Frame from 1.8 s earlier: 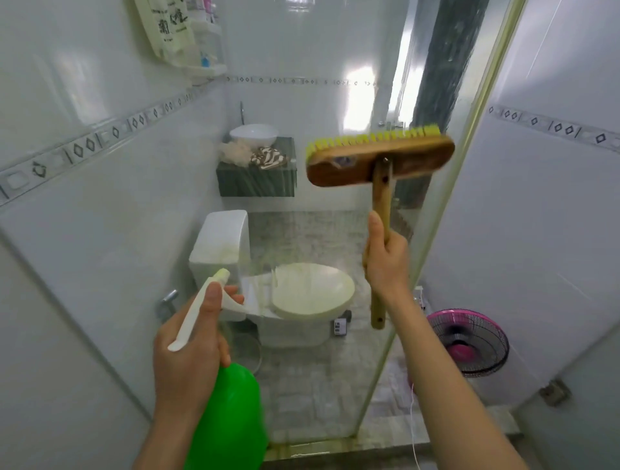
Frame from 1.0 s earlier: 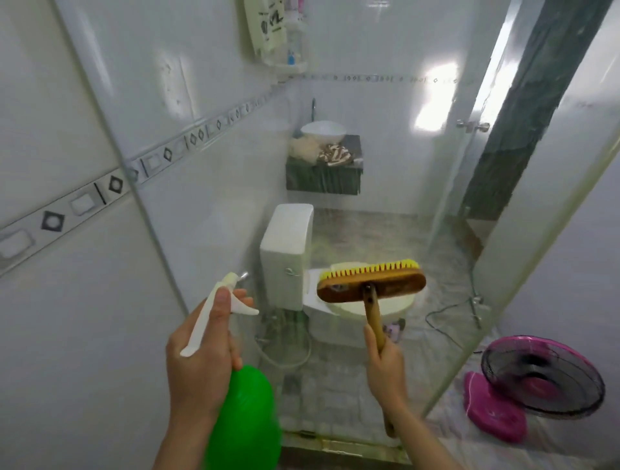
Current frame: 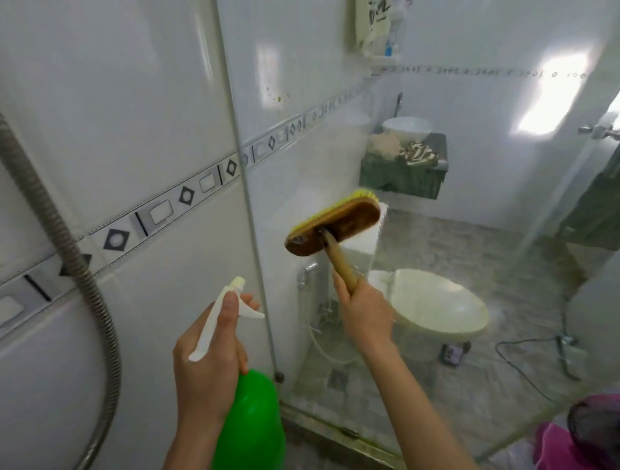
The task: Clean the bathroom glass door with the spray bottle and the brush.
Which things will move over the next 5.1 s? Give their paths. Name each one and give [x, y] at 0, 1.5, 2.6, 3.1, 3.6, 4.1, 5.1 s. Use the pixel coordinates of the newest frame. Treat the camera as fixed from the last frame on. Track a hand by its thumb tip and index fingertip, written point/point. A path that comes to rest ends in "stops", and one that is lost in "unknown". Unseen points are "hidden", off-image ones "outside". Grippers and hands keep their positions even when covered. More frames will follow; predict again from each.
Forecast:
green spray bottle: [250, 397] [387, 426] [409, 440] [391, 439] [398, 448] [410, 456] [353, 434]
wooden scrub brush with yellow bristles: [333, 242] [522, 309] [572, 317] [566, 340] [564, 353] [581, 378] [469, 350]
left hand: [226, 296]/[257, 296] [373, 306]/[397, 310] [432, 391]/[444, 385] [406, 412]/[419, 392] [414, 421]/[420, 404] [429, 430]/[438, 408] [349, 405]/[366, 383]
right hand: [336, 274]/[347, 295] [509, 343]/[504, 373] [556, 336]/[548, 331] [555, 352]/[547, 347] [552, 367]/[544, 362] [567, 391]/[553, 389] [462, 364]/[463, 368]

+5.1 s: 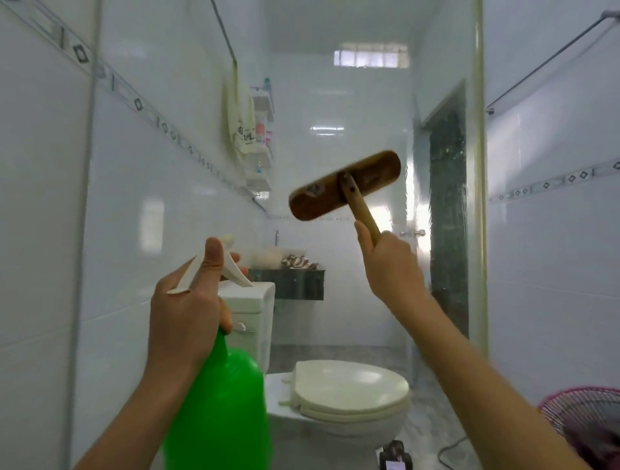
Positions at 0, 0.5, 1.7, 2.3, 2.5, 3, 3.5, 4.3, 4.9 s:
green spray bottle: [221, 373] [109, 373] outside outside outside outside [55, 424] [238, 414] [317, 399]
wooden scrub brush with yellow bristles: [355, 201] [319, 241] [191, 121] [178, 214] [224, 287] [258, 332] [328, 351] [431, 297] [475, 284]
left hand: [207, 237]/[238, 243] [111, 210]/[169, 239] outside/[37, 210] outside/[7, 215] outside/[15, 229] outside/[41, 230] [79, 255]/[129, 270] [234, 265]/[274, 292] [320, 254]/[350, 276]
right hand: [356, 225]/[364, 254] [325, 269]/[338, 291] [196, 139]/[224, 166] [187, 245]/[215, 260] [225, 324]/[244, 342] [258, 363]/[276, 379] [325, 389]/[341, 403] [435, 325]/[431, 357] [472, 307]/[470, 344]

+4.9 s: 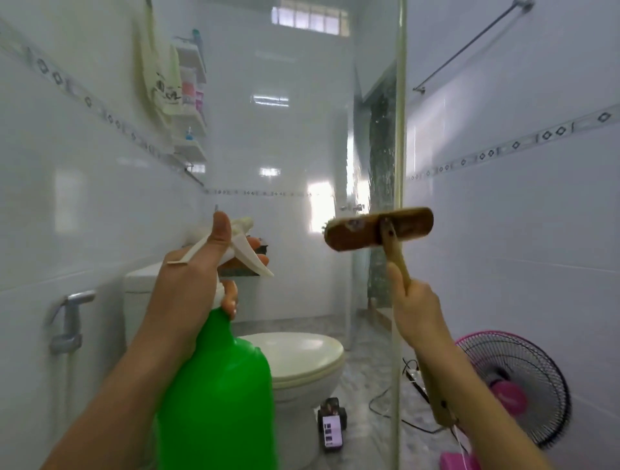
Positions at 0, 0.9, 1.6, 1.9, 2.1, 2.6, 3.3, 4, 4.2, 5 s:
green spray bottle: [218, 366] [243, 362] outside outside outside outside outside outside outside outside
wooden scrub brush with yellow bristles: [389, 244] [385, 283] [368, 314] [370, 448] [368, 458] [356, 435] [367, 468] [337, 374] outside [358, 396]
left hand: [220, 210]/[261, 237] [238, 227]/[278, 257] [212, 393]/[255, 398] outside outside outside outside outside outside outside
right hand: [385, 266]/[384, 300] [384, 308]/[383, 337] [362, 340]/[362, 372] outside outside outside outside [339, 414]/[339, 435] outside [360, 441]/[360, 468]

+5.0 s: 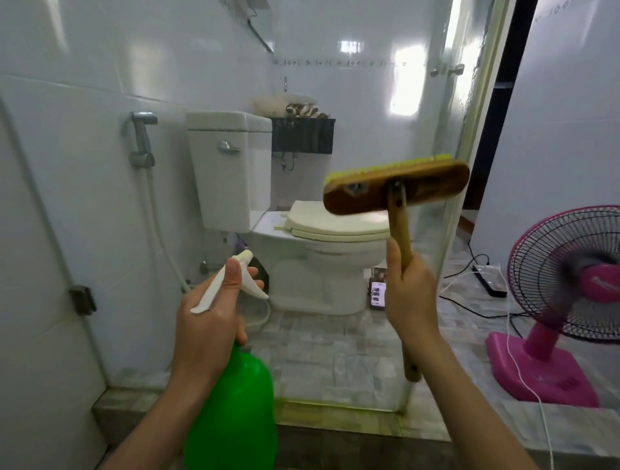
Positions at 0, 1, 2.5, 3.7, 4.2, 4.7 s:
green spray bottle: [237, 378] [50, 381] outside outside outside [22, 449]
wooden scrub brush with yellow bristles: [397, 204] [268, 236] [179, 254] [100, 203] [186, 227] [207, 280]
left hand: [228, 261]/[257, 270] outside/[66, 261] outside outside outside outside/[32, 320]
right hand: [390, 244]/[387, 272] [269, 276]/[276, 294] [172, 288]/[201, 304] [110, 235]/[148, 251] [184, 267]/[205, 286] [208, 315]/[232, 333]

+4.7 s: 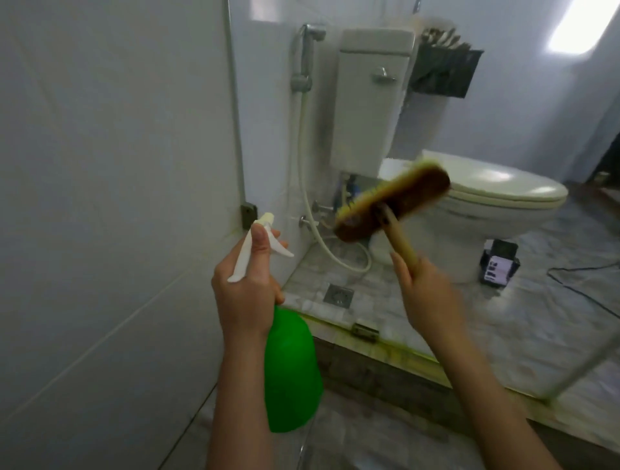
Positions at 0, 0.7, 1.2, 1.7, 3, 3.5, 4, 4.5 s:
green spray bottle: [286, 341] [248, 348] [230, 350] [243, 338] [186, 342] [159, 344] [171, 344] [201, 344]
wooden scrub brush with yellow bristles: [391, 221] [341, 246] [313, 263] [292, 261] [242, 258] [234, 194] [240, 241] [242, 276]
left hand: [251, 221]/[280, 229] [205, 248]/[235, 252] [189, 262]/[218, 262] [194, 251]/[223, 266] [146, 252]/[171, 254] [111, 250]/[147, 250] [125, 250]/[159, 251] [156, 251]/[185, 256]
right hand: [395, 257]/[405, 279] [342, 276]/[355, 296] [317, 290]/[333, 306] [300, 286]/[317, 300] [250, 275]/[240, 296] [251, 206]/[241, 226] [253, 250]/[244, 270] [261, 278]/[255, 305]

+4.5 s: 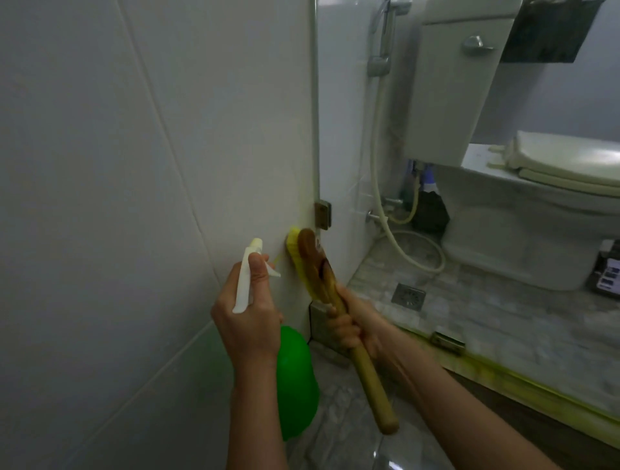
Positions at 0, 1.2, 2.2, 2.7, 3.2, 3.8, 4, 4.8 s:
green spray bottle: [291, 354] [300, 368] [345, 392] [420, 431] outside outside outside outside
wooden scrub brush with yellow bristles: [320, 278] [355, 297] [473, 343] [559, 378] [582, 402] outside outside outside
left hand: [247, 256]/[272, 260] [271, 267]/[294, 273] [352, 285]/[367, 291] [446, 314]/[464, 326] [484, 351]/[496, 377] [531, 359]/[535, 390] [538, 357]/[546, 388] [570, 375]/[565, 376]
right hand: [339, 281]/[334, 310] [358, 319]/[368, 335] [492, 377]/[517, 396] [599, 418]/outside [587, 439]/outside [612, 381]/[607, 420] outside outside

